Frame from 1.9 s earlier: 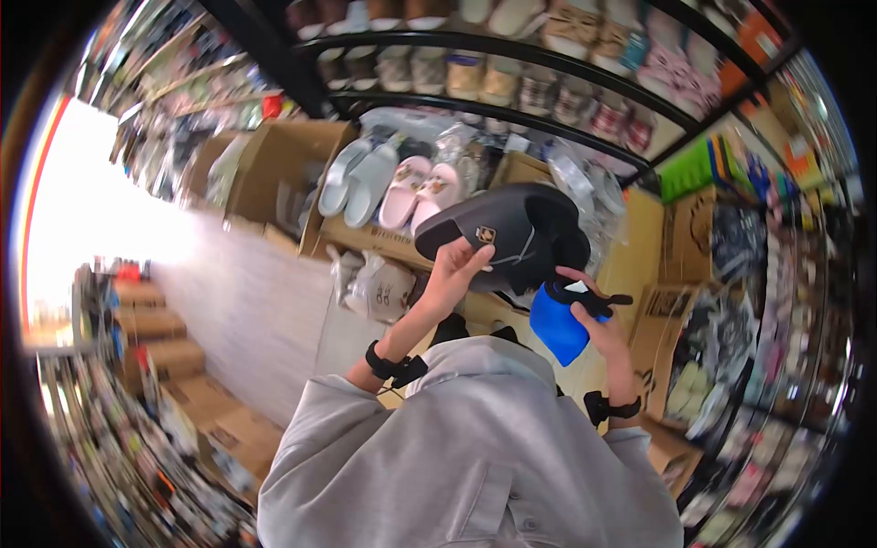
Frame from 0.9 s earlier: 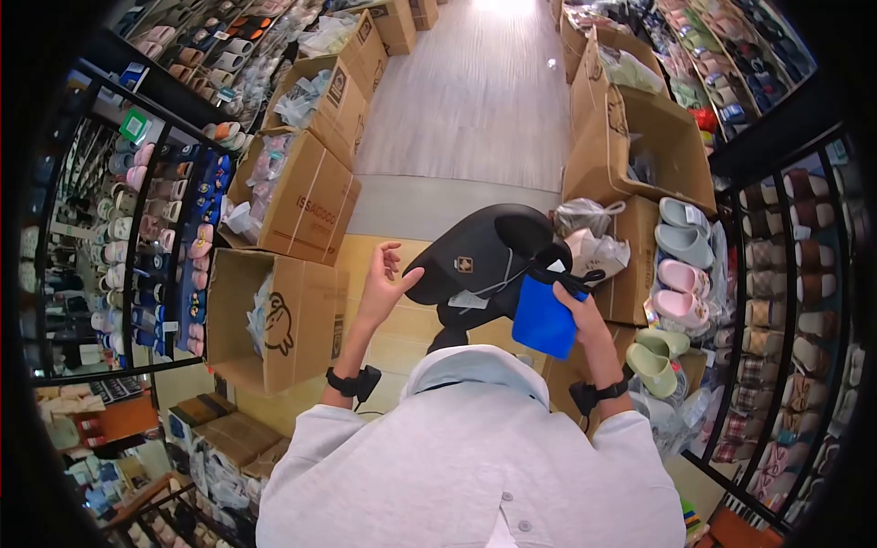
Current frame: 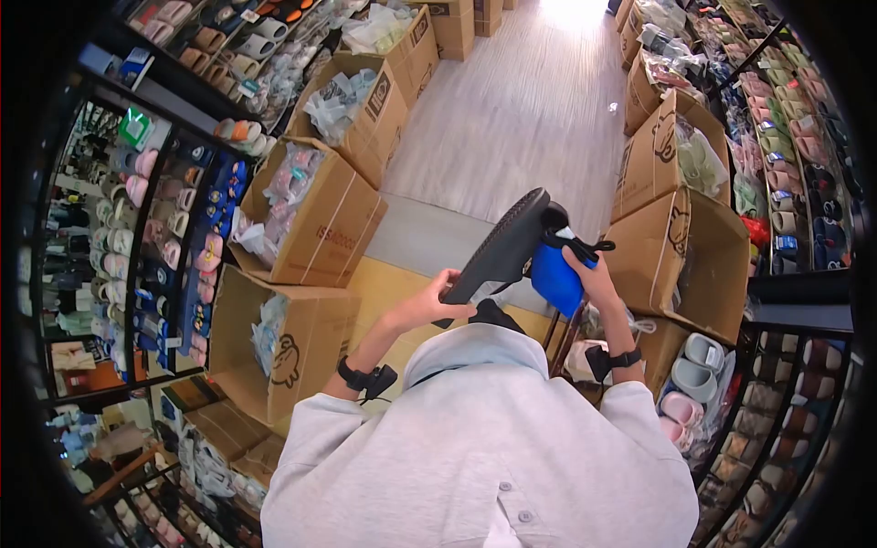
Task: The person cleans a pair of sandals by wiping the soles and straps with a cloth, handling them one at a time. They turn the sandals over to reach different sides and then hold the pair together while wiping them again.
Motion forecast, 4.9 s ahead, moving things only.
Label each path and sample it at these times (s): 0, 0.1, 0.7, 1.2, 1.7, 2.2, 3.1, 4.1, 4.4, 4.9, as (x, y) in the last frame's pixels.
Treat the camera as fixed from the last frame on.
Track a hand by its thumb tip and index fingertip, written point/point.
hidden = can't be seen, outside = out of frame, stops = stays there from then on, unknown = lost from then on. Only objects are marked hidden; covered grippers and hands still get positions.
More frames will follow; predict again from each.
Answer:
tied pair of black slide sandals: (502, 256) (512, 220) (588, 106) (640, 77) (685, 78) (707, 87) (746, 107) (751, 98) (762, 103) (763, 104)
blue and black cleaning cloth mitt: (558, 271) (574, 224) (634, 87) (681, 65) (722, 73) (744, 88) (772, 112) (776, 106) stops
left hand: (472, 314)/(467, 279) (485, 279)/(472, 241) (572, 131)/(561, 120) (618, 75)/(613, 77) (669, 69)/(663, 70) (697, 77)/(695, 80) (736, 89)/(740, 106) (746, 87)/(748, 103) (747, 83)/(752, 98) (747, 84)/(753, 98)
right hand: (564, 248)/(561, 243) (577, 208)/(579, 197) (623, 97)/(621, 75) (666, 64)/(681, 53) (711, 66)/(722, 66) (730, 80)/(739, 77) (760, 103)/(771, 107) (764, 97)/(771, 95) (772, 98)/(783, 101) (773, 98)/(785, 104)

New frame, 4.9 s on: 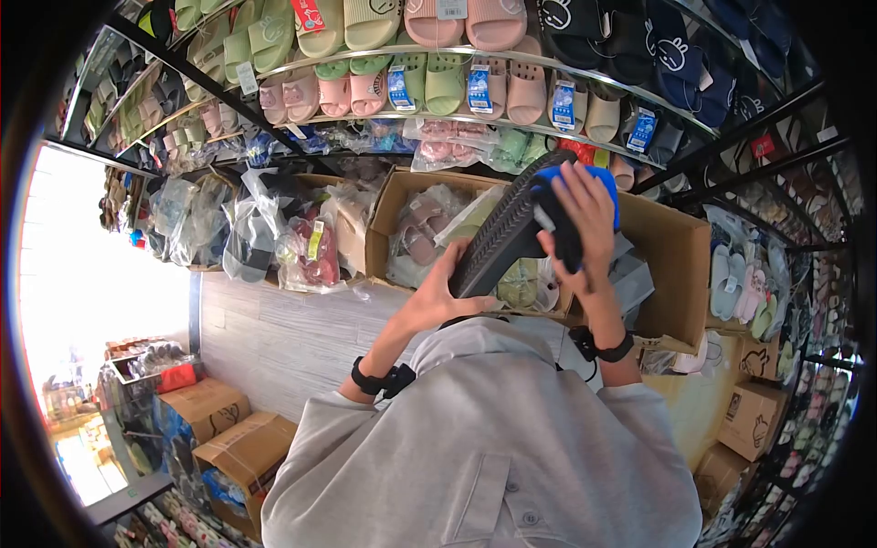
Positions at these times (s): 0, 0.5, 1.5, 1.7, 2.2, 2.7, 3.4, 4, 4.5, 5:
tied pair of black slide sandals: (510, 226) (503, 220) (516, 199) (511, 212) (519, 226) (518, 245) (501, 224) (513, 261) (508, 251) (518, 250)
blue and black cleaning cloth mitt: (573, 207) (554, 221) (525, 252) (586, 204) (592, 217) (598, 211) (535, 252) (585, 218) (589, 230) (592, 227)
left hand: (493, 304)/(480, 242) (492, 299)/(478, 238) (492, 291)/(457, 217) (492, 294)/(457, 218) (498, 313)/(474, 234) (480, 328)/(479, 262) (478, 323)/(476, 271) (431, 311)/(486, 289) (431, 280)/(479, 261) (475, 319)/(485, 272)
right hand: (539, 227)/(553, 177) (517, 252)/(520, 210) (506, 282)/(479, 269) (548, 225)/(560, 179) (549, 255)/(562, 204) (566, 230)/(583, 182) (495, 297)/(489, 253) (569, 225)/(579, 194) (577, 223)/(577, 208) (574, 231)/(589, 189)

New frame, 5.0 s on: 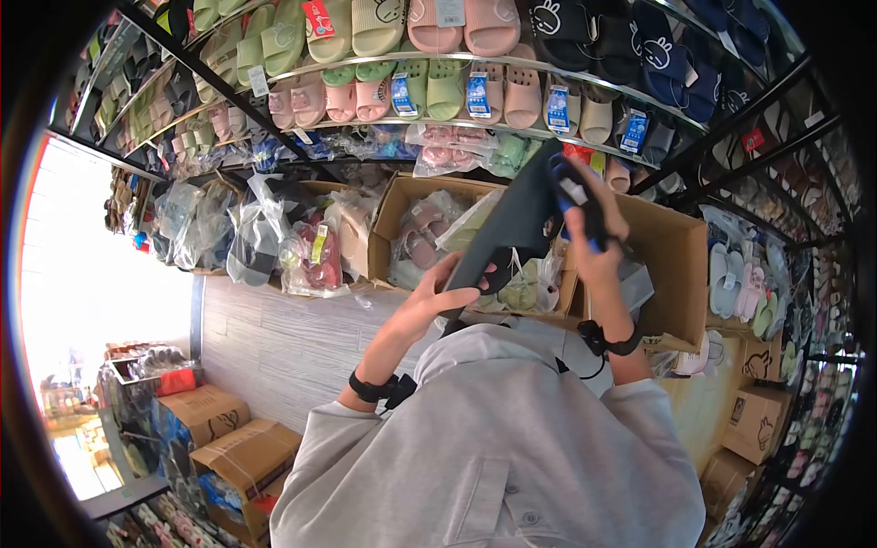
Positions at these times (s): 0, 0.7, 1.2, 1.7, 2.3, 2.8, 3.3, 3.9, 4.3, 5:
tied pair of black slide sandals: (514, 230) (510, 184) (472, 261) (479, 260) (507, 232) (504, 226) (484, 232) (497, 197) (501, 211) (509, 302)
blue and black cleaning cloth mitt: (581, 201) (519, 238) (519, 217) (527, 206) (573, 187) (573, 192) (541, 215) (507, 250) (524, 251) (556, 248)
left hand: (474, 293)/(483, 255) (484, 292)/(472, 254) (474, 294)/(466, 259) (470, 287)/(481, 265) (448, 279)/(489, 266) (447, 269)/(488, 257) (478, 287)/(479, 253) (475, 297)/(468, 255) (481, 309)/(481, 277) (518, 316)/(517, 293)
right hand: (564, 205)/(576, 167) (490, 286)/(478, 238) (490, 262)/(478, 215) (502, 247)/(490, 200) (558, 188)/(563, 159) (569, 179)/(568, 176) (504, 246)/(505, 197) (499, 282)/(470, 258) (519, 283)/(489, 265) (535, 287)/(526, 248)

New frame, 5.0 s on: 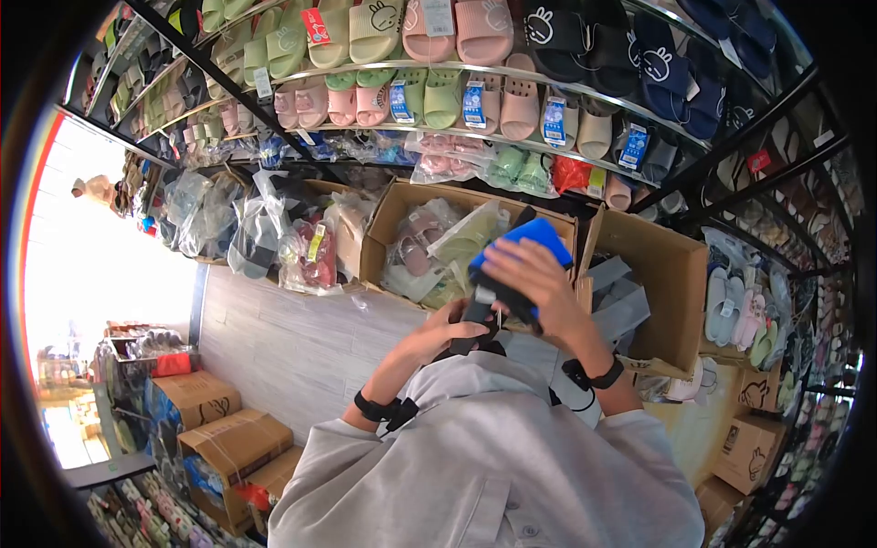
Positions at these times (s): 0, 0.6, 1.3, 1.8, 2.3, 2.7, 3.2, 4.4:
tied pair of black slide sandals: (476, 315) (492, 321) (471, 240) (420, 233) (421, 239) (453, 210) (431, 209) (446, 212)
blue and black cleaning cloth mitt: (521, 264) (544, 286) (518, 224) (447, 227) (439, 238) (426, 255) (431, 240) (427, 262)
left hand: (481, 330)/(487, 307) (498, 344)/(497, 317) (440, 314)/(451, 273) (394, 304)/(418, 266) (379, 311)/(411, 267) (397, 310)/(419, 257) (390, 302)/(415, 256) (397, 313)/(422, 272)
right hand: (497, 302)/(488, 262) (524, 320)/(519, 281) (500, 230)/(514, 191) (422, 248)/(421, 203) (415, 259)/(422, 218) (409, 284)/(390, 250) (418, 270)/(397, 235) (408, 284)/(397, 241)

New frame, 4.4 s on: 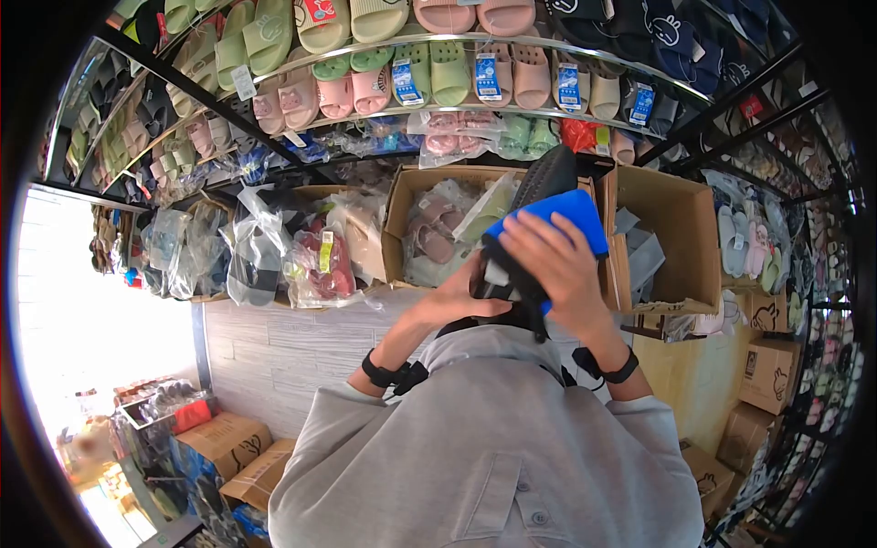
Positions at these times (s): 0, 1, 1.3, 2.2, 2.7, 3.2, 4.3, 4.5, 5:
tied pair of black slide sandals: (532, 189) (502, 245) (511, 242) (493, 239) (493, 239) (479, 229) (482, 232) (492, 210) (503, 239)
blue and black cleaning cloth mitt: (545, 245) (567, 216) (595, 193) (556, 214) (557, 205) (538, 233) (539, 223) (506, 263) (577, 186)
left hand: (510, 308)/(507, 258) (479, 327)/(475, 255) (471, 333)/(469, 253) (471, 321)/(469, 253) (457, 316)/(472, 257) (460, 312)/(457, 247) (476, 306)/(467, 253) (475, 312)/(468, 255) (469, 333)/(466, 257)
right hand: (522, 273)/(510, 228) (540, 252)/(540, 207) (605, 191)/(594, 176) (529, 240)/(532, 193) (533, 223)/(540, 175) (528, 263)/(505, 222) (523, 250)/(507, 210) (502, 296)/(471, 276) (583, 174)/(580, 170)

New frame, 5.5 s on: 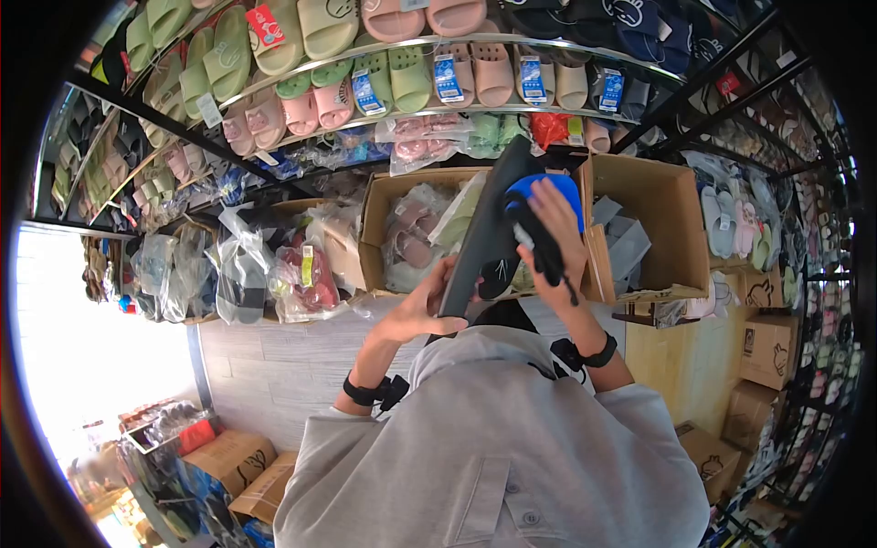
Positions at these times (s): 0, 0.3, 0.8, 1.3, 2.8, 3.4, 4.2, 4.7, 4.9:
tied pair of black slide sandals: (491, 233) (523, 206) (580, 172) (598, 178) (541, 200) (542, 190) (533, 221) (539, 214) (572, 217)
blue and black cleaning cloth mitt: (544, 219) (584, 218) (630, 213) (622, 251) (595, 264) (634, 221) (633, 230) (650, 228) (657, 209)
left hand: (465, 327)/(471, 260) (505, 315)/(499, 239) (564, 291)/(564, 225) (586, 287)/(583, 232) (531, 277)/(536, 260) (549, 277)/(540, 246) (557, 308)/(541, 264) (553, 305)/(548, 269) (586, 297)/(578, 258)
right hand: (513, 243)/(527, 199) (568, 257)/(567, 212) (610, 239)/(620, 207) (634, 235)/(613, 226) (605, 239)/(580, 230) (615, 263)/(616, 210) (624, 266)/(616, 237) (643, 253)/(632, 229) (627, 235)/(640, 186)

